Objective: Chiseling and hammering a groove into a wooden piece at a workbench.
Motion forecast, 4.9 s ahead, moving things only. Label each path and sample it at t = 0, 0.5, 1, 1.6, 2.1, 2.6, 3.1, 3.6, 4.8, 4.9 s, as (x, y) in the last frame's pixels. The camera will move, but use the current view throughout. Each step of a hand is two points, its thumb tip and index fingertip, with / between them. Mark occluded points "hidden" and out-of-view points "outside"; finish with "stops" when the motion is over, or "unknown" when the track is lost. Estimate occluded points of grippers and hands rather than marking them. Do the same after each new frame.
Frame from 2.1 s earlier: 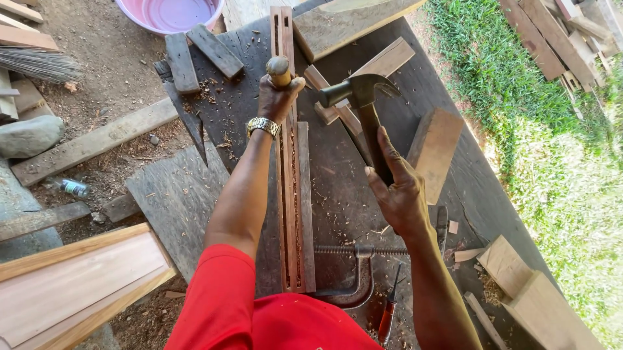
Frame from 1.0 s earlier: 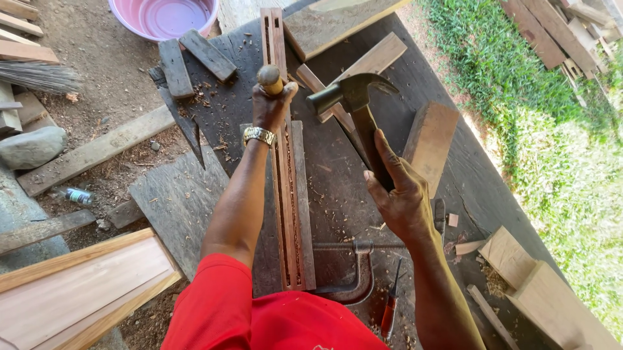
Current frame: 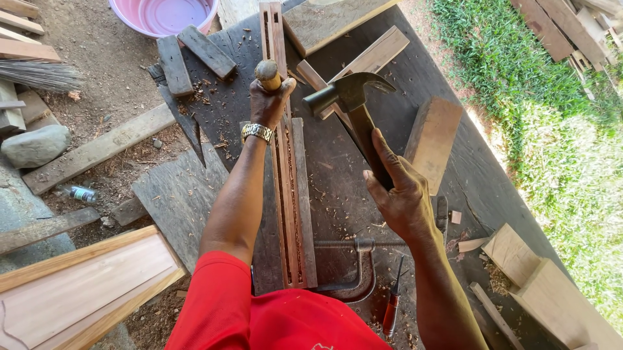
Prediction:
claw hammer: (357, 113) (348, 108) (323, 73) (313, 84) (314, 97) (334, 113) (348, 113) (340, 103) (316, 99) (321, 101)
wooden-handled chisel: (269, 79) (279, 88) (284, 91) (290, 96) (292, 101) (272, 71) (282, 81) (284, 100) (289, 108) (291, 108)
left hand: (294, 81)/(288, 84) (298, 88)/(296, 86) (307, 90)/(298, 91) (309, 92)/(300, 91) (309, 98)/(301, 88) (296, 76)/(291, 74) (303, 85)/(298, 88) (309, 98)/(303, 95) (305, 109)/(300, 97) (309, 105)/(301, 98)
right hand: (364, 178)/(380, 131) (358, 172)/(373, 124) (337, 135)/(352, 98) (345, 129)/(342, 102) (343, 148)/(333, 109) (348, 168)/(354, 126) (361, 176)/(370, 132) (354, 170)/(364, 126) (336, 160)/(335, 120) (344, 156)/(344, 120)

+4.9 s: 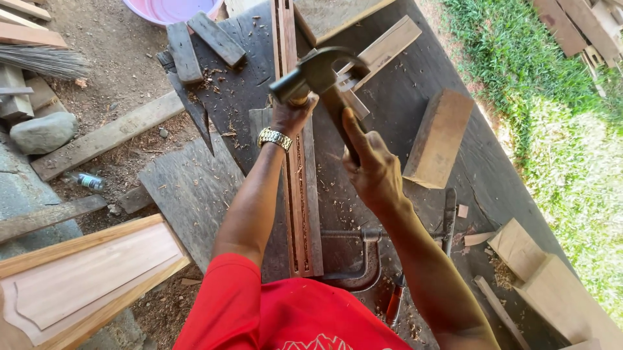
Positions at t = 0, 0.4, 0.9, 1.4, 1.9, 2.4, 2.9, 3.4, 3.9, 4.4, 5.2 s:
claw hammer: (330, 95) (334, 111) (351, 116) (352, 115) (344, 101) (320, 109) (318, 108) (322, 112) (340, 119) (345, 121) (317, 113)
wooden-handled chisel: (298, 100) (273, 86) (274, 72) (277, 77) (291, 103) (298, 110) (295, 109) (295, 115) (279, 79) (283, 90) (294, 112)
left hand: (316, 97)/(308, 90) (300, 96)/(292, 95) (299, 74)/(294, 76) (303, 79)/(298, 85) (315, 97)/(308, 88) (315, 105)/(308, 98) (312, 106)/(307, 99) (313, 108)/(307, 104) (303, 83)/(298, 82) (307, 92)/(301, 94) (314, 109)/(309, 104)
right hand: (351, 152)/(354, 115) (353, 171)/(355, 133) (365, 175)/(375, 133) (365, 175)/(375, 132) (357, 166)/(367, 122) (347, 160)/(340, 117) (348, 158)/(340, 123) (345, 164)/(341, 121) (357, 177)/(364, 135) (362, 180)/(370, 137) (346, 166)/(340, 124)

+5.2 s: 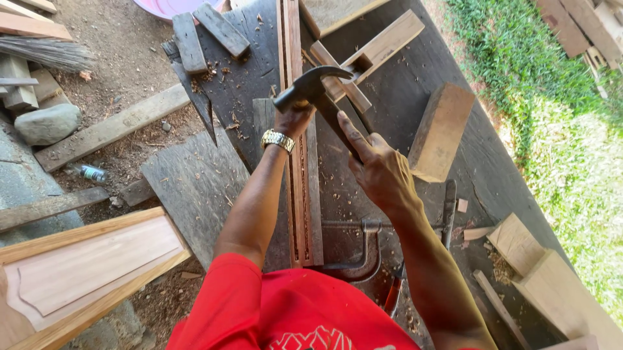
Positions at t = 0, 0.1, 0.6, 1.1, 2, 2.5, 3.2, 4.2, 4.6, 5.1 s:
claw hammer: (323, 102) (325, 97) (331, 95) (345, 103) (363, 116) (360, 111) (362, 95) (346, 113) (366, 120) (366, 128)
wooden-handled chisel: (300, 105) (299, 101) (303, 101) (294, 115) (284, 85) (293, 97) (307, 102) (303, 117) (289, 86) (291, 98)
left hand: (319, 102)/(314, 97) (320, 102)/(314, 95) (323, 101)/(315, 93) (319, 104)/(312, 96) (309, 87)/(303, 89) (315, 101)/(311, 95) (326, 102)/(318, 99) (326, 114)/(321, 104) (314, 90)/(308, 91) (314, 100)/(308, 98)
right hand: (351, 156)/(346, 113) (353, 157)/(349, 115) (355, 158)/(352, 113) (361, 161)/(366, 118) (370, 174)/(385, 132) (368, 173)/(384, 129) (365, 154)/(376, 125) (360, 168)/(365, 127) (373, 181)/(387, 139) (375, 189)/(390, 148)

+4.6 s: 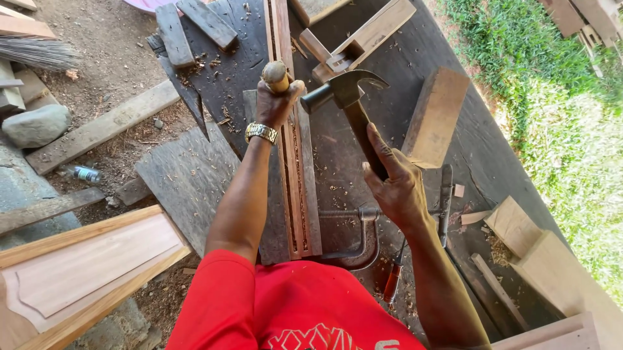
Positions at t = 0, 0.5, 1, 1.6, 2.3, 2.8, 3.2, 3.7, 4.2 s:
claw hammer: (352, 109) (353, 117) (345, 113) (325, 107) (339, 114) (348, 122) (347, 128) (349, 132) (342, 120)
wooden-handled chisel: (276, 80) (279, 92) (291, 111) (298, 111) (301, 113) (289, 90) (275, 88) (281, 98) (290, 116)
left hand: (302, 83)/(296, 85) (302, 93)/(297, 92) (314, 108)/(306, 99) (319, 115)/(312, 103) (320, 113)/(308, 102) (300, 89)/(299, 87) (301, 90)/(297, 93) (304, 100)/(300, 100) (313, 113)/(305, 107)
right hand: (363, 170)/(374, 127) (365, 178)/(377, 136) (361, 177)/(371, 133) (350, 170)/(348, 133) (357, 167)/(360, 139) (359, 177)/(369, 137) (361, 184)/(370, 142) (363, 187)/(372, 146) (357, 182)/(367, 141)

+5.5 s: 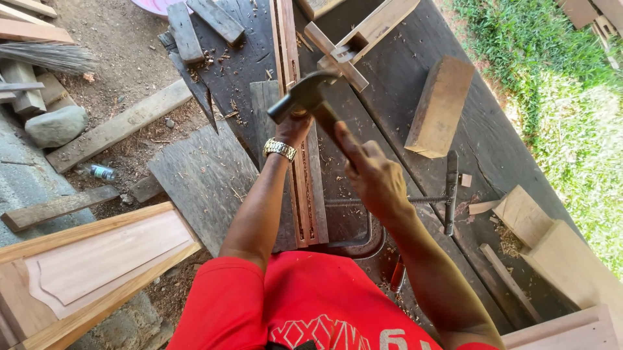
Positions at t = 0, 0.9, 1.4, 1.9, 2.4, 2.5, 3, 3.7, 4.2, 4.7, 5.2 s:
claw hammer: (322, 111) (356, 127) (357, 129) (358, 133) (355, 133) (356, 133) (354, 133) (352, 136) (349, 135) (347, 135) (336, 131)
wooden-handled chisel: (299, 115) (266, 117) (278, 99) (268, 114) (279, 101) (279, 101) (277, 104) (283, 90) (282, 87) (284, 93) (289, 107)
left hand: (319, 112)/(316, 106) (294, 109)/(289, 114) (303, 94)/(297, 96) (294, 105)/(288, 109) (304, 96)/(298, 98) (304, 96)/(298, 97) (303, 98)/(295, 100) (306, 89)/(300, 91) (308, 88)/(301, 90) (307, 92)/(301, 95) (311, 112)/(305, 104)
right hand: (354, 160)/(354, 131) (371, 180)/(380, 141) (372, 182)/(379, 142) (372, 185)/(379, 146) (372, 185)/(378, 147) (372, 186)/(378, 147) (373, 187)/(378, 148) (372, 187)/(376, 149) (371, 188)/(374, 148) (369, 188)/(371, 148) (362, 184)/(362, 145)

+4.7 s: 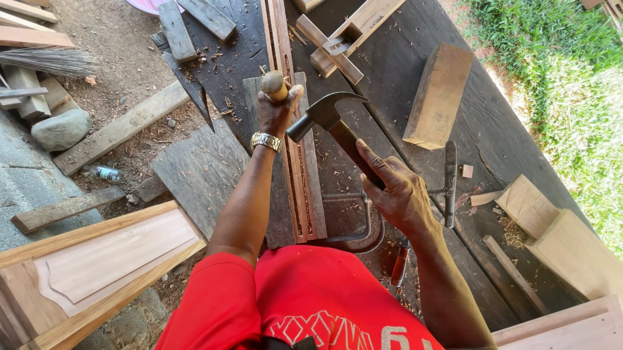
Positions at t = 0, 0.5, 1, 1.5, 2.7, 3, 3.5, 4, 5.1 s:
claw hammer: (338, 129) (326, 125) (307, 116) (313, 116) (349, 118) (347, 121) (342, 122) (325, 118) (313, 125)
wooden-handled chisel: (276, 89) (283, 103) (293, 119) (296, 119) (277, 82) (279, 88) (286, 102) (295, 119) (291, 128)
left hand: (300, 87)/(294, 91) (305, 107)/(299, 100) (307, 106)/(305, 98) (313, 118)/(306, 114) (301, 84)/(297, 86) (303, 90)/(298, 91) (306, 101)/(302, 100) (313, 115)/(306, 109) (312, 115)/(305, 108)
right hand: (363, 181)/(362, 142) (355, 178)/(352, 139) (340, 161)/(335, 127) (350, 160)/(347, 131) (366, 175)/(375, 132) (366, 177)/(373, 134) (362, 179)/(369, 135) (348, 166)/(349, 137) (346, 173)/(338, 134)

